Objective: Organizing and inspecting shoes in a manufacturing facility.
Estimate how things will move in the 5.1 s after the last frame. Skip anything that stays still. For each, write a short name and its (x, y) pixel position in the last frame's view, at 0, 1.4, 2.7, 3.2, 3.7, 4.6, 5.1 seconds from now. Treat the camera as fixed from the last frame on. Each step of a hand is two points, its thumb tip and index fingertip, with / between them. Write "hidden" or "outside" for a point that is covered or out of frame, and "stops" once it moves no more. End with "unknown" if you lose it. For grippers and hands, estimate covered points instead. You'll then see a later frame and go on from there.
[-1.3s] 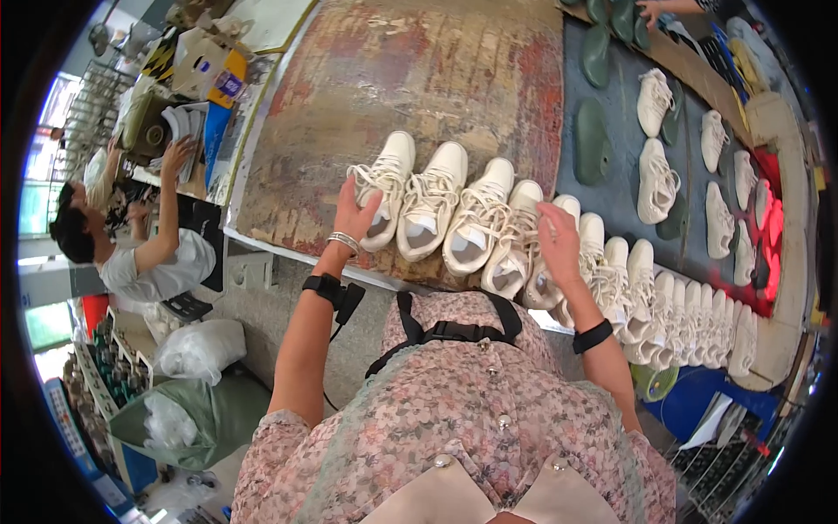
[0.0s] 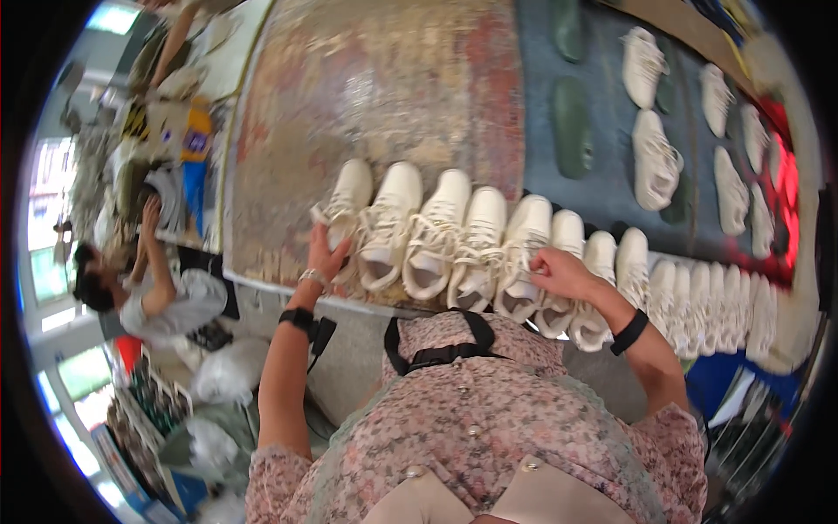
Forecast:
white lace-up sneaker: (343, 212) (382, 251) (395, 103) (557, 26) (578, 31) stops
white lace-up sneaker: (389, 225) (389, 225) (389, 225) (389, 225) (389, 225) (409, 241) (380, 241)
white lace-up sneaker: (436, 233) (436, 233) (436, 233) (436, 233) (436, 233) (454, 243) (426, 242)
white lace-up sneaker: (478, 249) (478, 249) (478, 249) (478, 249) (478, 249) (502, 240) (480, 239)
white lace-up sneaker: (524, 257) (541, 84) (574, 138) stops
left hand: (346, 243)/(326, 223) (336, 263)/(327, 257) (358, 278)/(347, 263) (370, 279)/(338, 262) (363, 263)/(338, 247) (396, 273)/(396, 249) (374, 273)/(367, 252)
right hand: (533, 278)/(534, 267) (580, 89)/(577, 63) (451, 113)/(452, 87) (550, 46)/(581, 44) (621, 211)/(623, 201) (497, 296)/(500, 263) (502, 282)/(514, 255)

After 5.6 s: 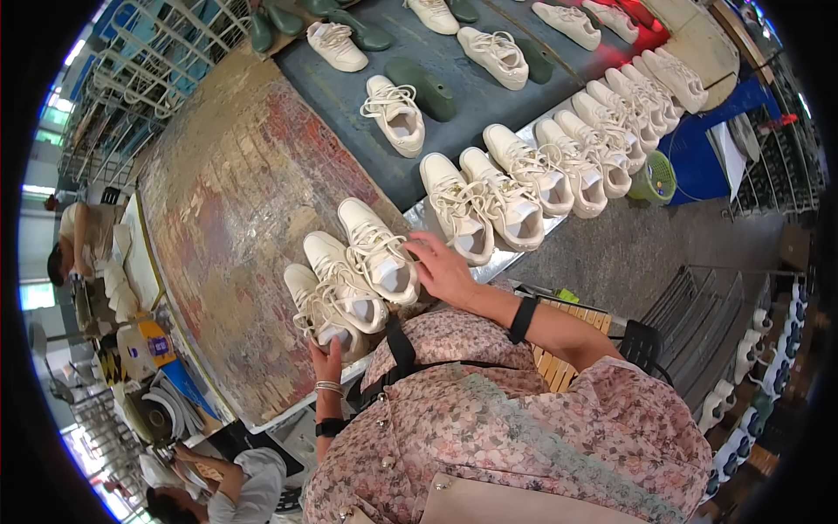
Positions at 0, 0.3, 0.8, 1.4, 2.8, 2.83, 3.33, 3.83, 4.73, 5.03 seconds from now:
white lace-up sneaker: (316, 309) (315, 311) (315, 309) (321, 308) (285, 400) (285, 400) hidden hidden hidden hidden
white lace-up sneaker: (456, 207) (452, 205) (446, 223) (450, 220) (287, 449) (283, 459) outside outside outside outside
left hand: (335, 338)/(320, 326) (333, 337)/(319, 324) (334, 335)/(322, 324) (337, 336)/(325, 323) (317, 484)/(303, 473) (317, 493)/(302, 481) outside outside outside outside
right hand: (421, 267)/(411, 249) (471, 269)/(472, 249) (476, 282)/(469, 269) (473, 280)/(469, 266) (311, 469)/(295, 462) (304, 475)/(291, 471) outside outside outside outside

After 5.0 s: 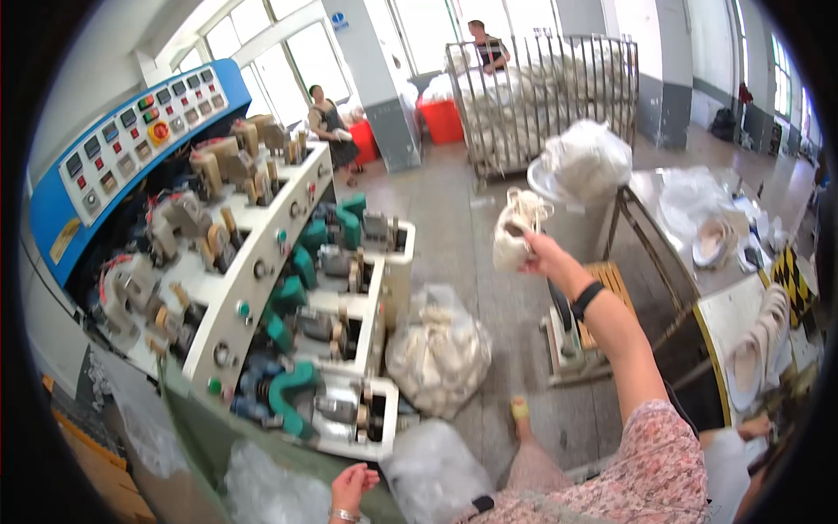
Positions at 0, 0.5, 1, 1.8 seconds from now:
white lace-up sneaker: (520, 229) (512, 172) (491, 154) (483, 164)
left hand: (360, 468)/(366, 466) (415, 318)/(417, 318) (376, 354)/(357, 349) (414, 164)/(412, 164)
right hand: (519, 235)/(517, 232) (518, 183)/(516, 180) (497, 159)/(494, 160) (487, 161)/(484, 166)

